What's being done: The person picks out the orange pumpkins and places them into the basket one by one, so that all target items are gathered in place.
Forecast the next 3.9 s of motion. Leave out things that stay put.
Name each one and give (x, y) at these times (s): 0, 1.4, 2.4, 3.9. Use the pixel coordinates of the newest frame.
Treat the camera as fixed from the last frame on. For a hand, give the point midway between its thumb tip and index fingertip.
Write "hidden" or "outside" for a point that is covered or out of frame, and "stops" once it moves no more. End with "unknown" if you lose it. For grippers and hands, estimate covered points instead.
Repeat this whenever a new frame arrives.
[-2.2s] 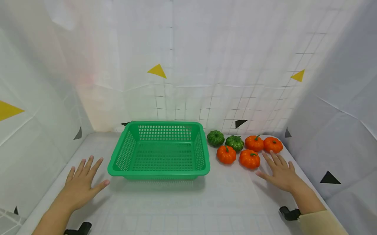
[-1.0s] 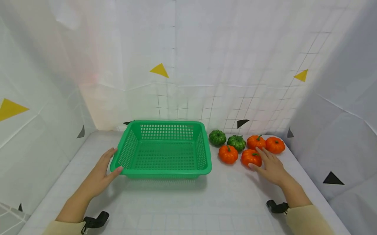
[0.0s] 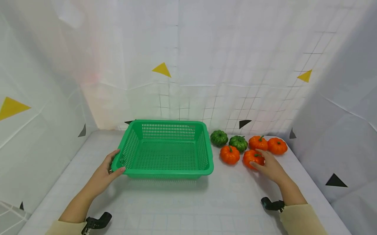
small orange pumpkin: (253, 159) (245, 151) (204, 145) (148, 147)
right hand: (257, 157) (249, 148) (208, 143) (150, 145)

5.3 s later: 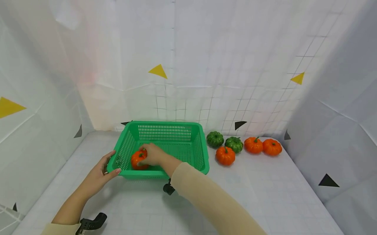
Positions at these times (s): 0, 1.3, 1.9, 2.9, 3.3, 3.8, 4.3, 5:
right hand: (142, 158) (153, 154) (167, 153) (206, 152) (220, 154) (229, 155) (233, 154) (232, 153)

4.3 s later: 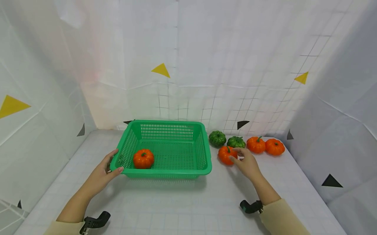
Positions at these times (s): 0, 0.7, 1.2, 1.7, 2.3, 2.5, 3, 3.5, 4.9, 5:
small orange pumpkin: (227, 155) (228, 155) (228, 155) (228, 155) (228, 154) (228, 154) (227, 154) (225, 153) (195, 142) (193, 141)
right hand: (235, 153) (234, 153) (233, 152) (233, 153) (234, 152) (234, 152) (232, 152) (231, 151) (201, 139) (198, 138)

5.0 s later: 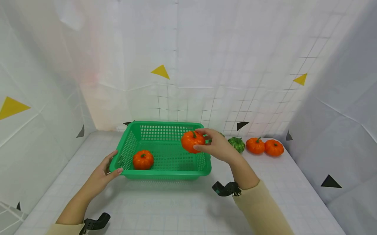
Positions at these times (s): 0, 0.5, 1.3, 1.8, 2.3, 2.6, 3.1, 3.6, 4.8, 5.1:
small orange pumpkin: (193, 142) (181, 141) (169, 140) (167, 142) (168, 147) (166, 148) (165, 149) (162, 147) stops
right hand: (198, 139) (186, 137) (172, 136) (170, 138) (170, 144) (169, 145) (170, 146) (168, 144) (173, 135) (179, 134)

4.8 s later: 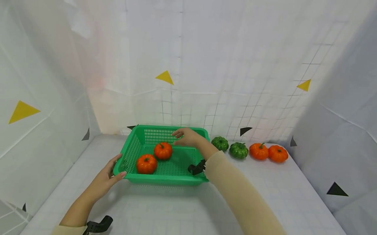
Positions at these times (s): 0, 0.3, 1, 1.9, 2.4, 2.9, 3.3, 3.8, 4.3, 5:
right hand: (176, 139) (182, 138) (195, 144) (219, 148) (234, 151) (249, 154) (259, 155) (265, 153) (268, 151) (267, 150)

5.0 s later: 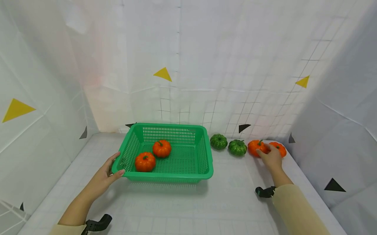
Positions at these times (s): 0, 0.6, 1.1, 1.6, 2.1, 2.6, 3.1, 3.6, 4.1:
small orange pumpkin: (257, 148) (256, 148) (256, 148) (255, 148) (259, 148) (259, 149) (256, 150) (252, 149) (246, 148)
right hand: (266, 147) (265, 147) (262, 146) (262, 146) (266, 146) (265, 147) (261, 148) (259, 148) (252, 147)

